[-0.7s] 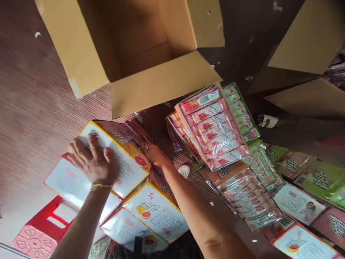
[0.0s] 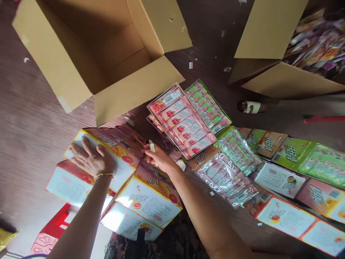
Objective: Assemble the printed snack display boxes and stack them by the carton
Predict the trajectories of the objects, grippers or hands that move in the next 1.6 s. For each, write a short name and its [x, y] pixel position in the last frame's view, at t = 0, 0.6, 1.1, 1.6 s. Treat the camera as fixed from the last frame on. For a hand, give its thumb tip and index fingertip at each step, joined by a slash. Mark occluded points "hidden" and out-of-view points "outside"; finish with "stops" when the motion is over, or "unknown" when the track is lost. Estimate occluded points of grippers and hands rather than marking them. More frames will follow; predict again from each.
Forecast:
small white utility knife: [152, 147] [150, 156] [148, 154] [119, 130]
right hand: [144, 152]/[143, 149] [142, 153]/[141, 154] [144, 147]/[140, 152] [116, 133]/[121, 139]

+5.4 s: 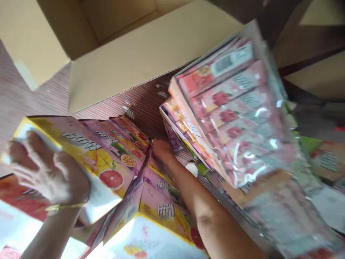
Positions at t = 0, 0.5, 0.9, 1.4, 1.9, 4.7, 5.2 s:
small white utility knife: hidden [189, 207] [167, 188] [212, 244] hidden hidden hidden
right hand: [153, 145]/[155, 145] [194, 210]/[188, 201] [170, 192]/[168, 192] [215, 243]/[211, 241] [183, 196]/[178, 195] unknown

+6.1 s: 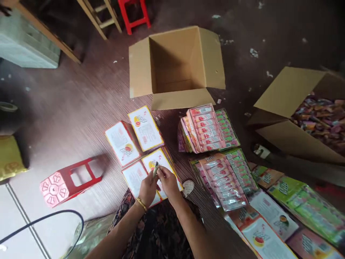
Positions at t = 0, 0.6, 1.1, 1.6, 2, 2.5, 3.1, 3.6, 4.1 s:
small white utility knife: [156, 170] [114, 160] [119, 142] [117, 150] hidden hidden hidden [139, 155] [141, 159]
left hand: [158, 175]/[159, 173] [115, 162]/[116, 166] [121, 146]/[124, 149] [118, 153]/[124, 155] [129, 160]/[133, 163] [137, 160]/[139, 163] [136, 156]/[140, 158] [138, 154]/[142, 156] [141, 160]/[143, 162]
right hand: [157, 170]/[153, 168] [121, 145]/[120, 136] [128, 144]/[126, 134] [128, 144]/[128, 134] [129, 145]/[128, 135] [129, 146]/[128, 136] [129, 148]/[125, 138] [130, 149]/[124, 139] unknown

